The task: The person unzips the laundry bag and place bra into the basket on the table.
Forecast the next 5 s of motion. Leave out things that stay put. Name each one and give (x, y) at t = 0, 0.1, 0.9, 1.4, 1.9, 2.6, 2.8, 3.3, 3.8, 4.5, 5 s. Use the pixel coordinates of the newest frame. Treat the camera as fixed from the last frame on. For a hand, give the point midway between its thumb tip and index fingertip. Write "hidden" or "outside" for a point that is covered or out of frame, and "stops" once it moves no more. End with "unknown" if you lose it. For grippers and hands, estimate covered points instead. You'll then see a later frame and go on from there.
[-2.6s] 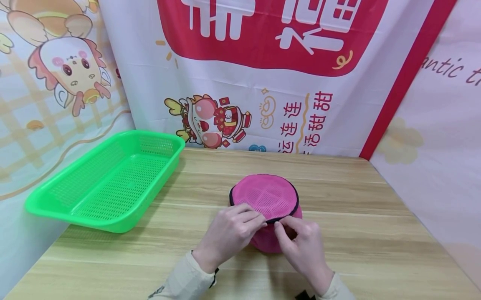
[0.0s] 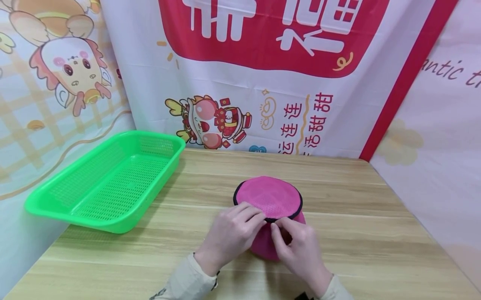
right hand: (270, 228) (268, 230) (271, 232) (273, 231) (278, 228) (269, 230) (269, 230) (270, 230) (274, 227) (278, 221) (268, 228)

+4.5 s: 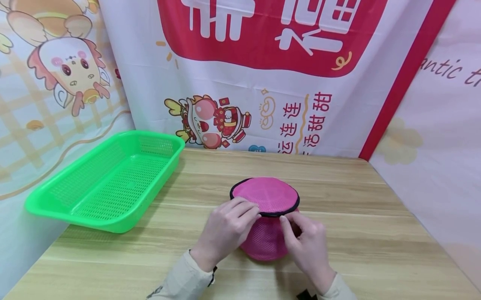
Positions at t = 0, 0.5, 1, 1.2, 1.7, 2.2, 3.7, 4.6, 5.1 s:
right hand: (277, 221) (267, 227) (269, 228) (269, 228) (274, 226) (279, 222) (271, 228) (277, 223) (279, 221)

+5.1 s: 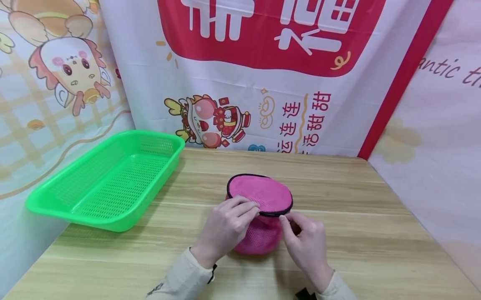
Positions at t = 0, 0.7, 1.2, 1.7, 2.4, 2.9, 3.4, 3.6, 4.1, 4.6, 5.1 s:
left hand: (255, 210) (260, 216) stops
right hand: (278, 219) (265, 223) (268, 223) (271, 221) (273, 219) (269, 221) (268, 225) (269, 227) (273, 225) (268, 225) (267, 224)

